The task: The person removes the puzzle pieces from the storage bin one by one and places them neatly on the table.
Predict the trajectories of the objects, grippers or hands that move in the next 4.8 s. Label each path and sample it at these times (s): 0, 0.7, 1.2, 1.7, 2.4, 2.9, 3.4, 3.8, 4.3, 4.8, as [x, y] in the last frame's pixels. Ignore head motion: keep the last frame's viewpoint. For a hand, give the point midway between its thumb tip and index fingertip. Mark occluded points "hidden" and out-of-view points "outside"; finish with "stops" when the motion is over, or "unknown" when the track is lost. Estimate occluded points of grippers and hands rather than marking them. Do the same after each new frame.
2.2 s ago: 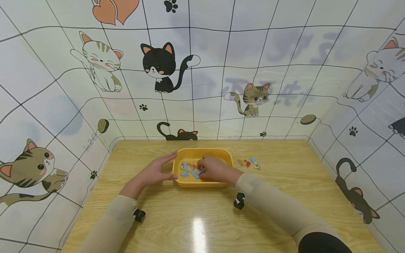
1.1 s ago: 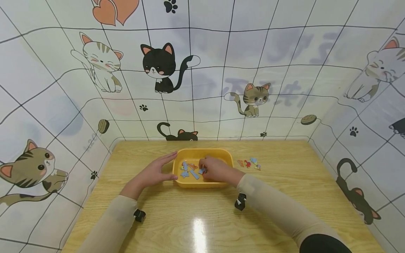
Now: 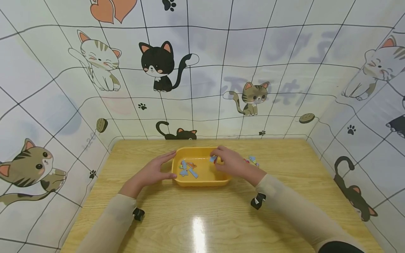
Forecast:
small blue puzzle piece with red mark: [213, 160] [227, 156] [238, 155] [251, 155] [262, 157] [262, 160] stops
right hand: [216, 161] [230, 158] [241, 157] [253, 157] [264, 159] stops

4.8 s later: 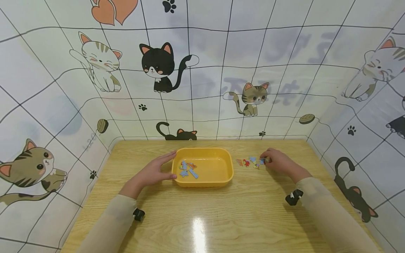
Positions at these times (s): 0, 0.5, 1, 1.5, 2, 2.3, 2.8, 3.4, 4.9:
long blue puzzle piece: [194, 174] [194, 174] [194, 174] [194, 174] [194, 174] [194, 174] [194, 174] [194, 173] [215, 161]
right hand: [265, 161] [262, 159] [241, 156] [218, 162] [202, 169] [197, 172] [194, 175] [194, 175] [216, 161]

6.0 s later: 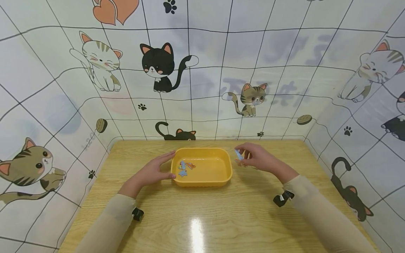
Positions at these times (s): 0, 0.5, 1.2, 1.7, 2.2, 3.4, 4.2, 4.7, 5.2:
long blue puzzle piece: [239, 155] [252, 156] [266, 160] [269, 162] stops
right hand: [239, 156] [254, 157] [268, 159] [270, 162] [270, 163] [269, 162] [234, 153] [209, 158] [197, 162]

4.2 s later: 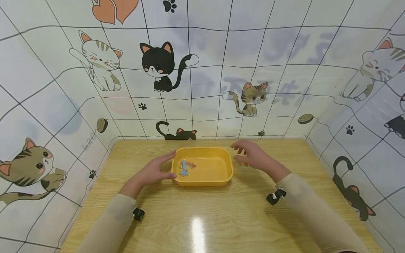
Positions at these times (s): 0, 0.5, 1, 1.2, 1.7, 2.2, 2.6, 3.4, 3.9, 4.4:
orange puzzle piece with black back: [192, 165] [192, 165] [192, 165] [192, 165] [191, 164] [192, 165] [191, 164] [195, 159] [201, 156] [201, 164]
right hand: [235, 153] [210, 158] [198, 161] [194, 163] [193, 167] [192, 169] [193, 169] [195, 161] [201, 158] [204, 162]

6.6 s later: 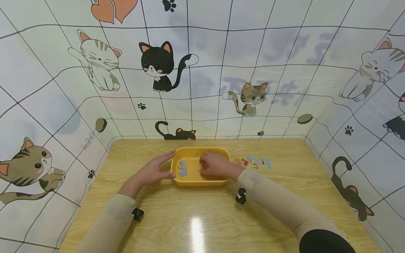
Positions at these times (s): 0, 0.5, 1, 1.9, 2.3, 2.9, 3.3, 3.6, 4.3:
orange puzzle piece with black back: [202, 168] [202, 167] [205, 162] [234, 153] [247, 153] [268, 155] [274, 158] [275, 160] [274, 162]
right hand: [203, 170] [204, 172] [207, 164] [234, 155] [247, 152] [268, 155] [274, 157] [276, 159] [275, 163]

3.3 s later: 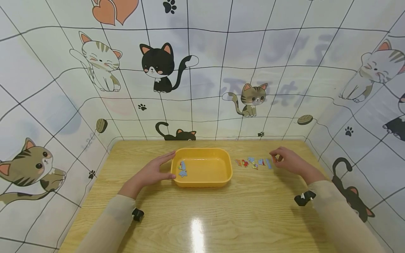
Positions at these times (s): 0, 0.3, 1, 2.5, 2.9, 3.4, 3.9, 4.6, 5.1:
right hand: [275, 158] [276, 160] [275, 163] [210, 161] [197, 168] [187, 172] [185, 175] [185, 177] [189, 174]

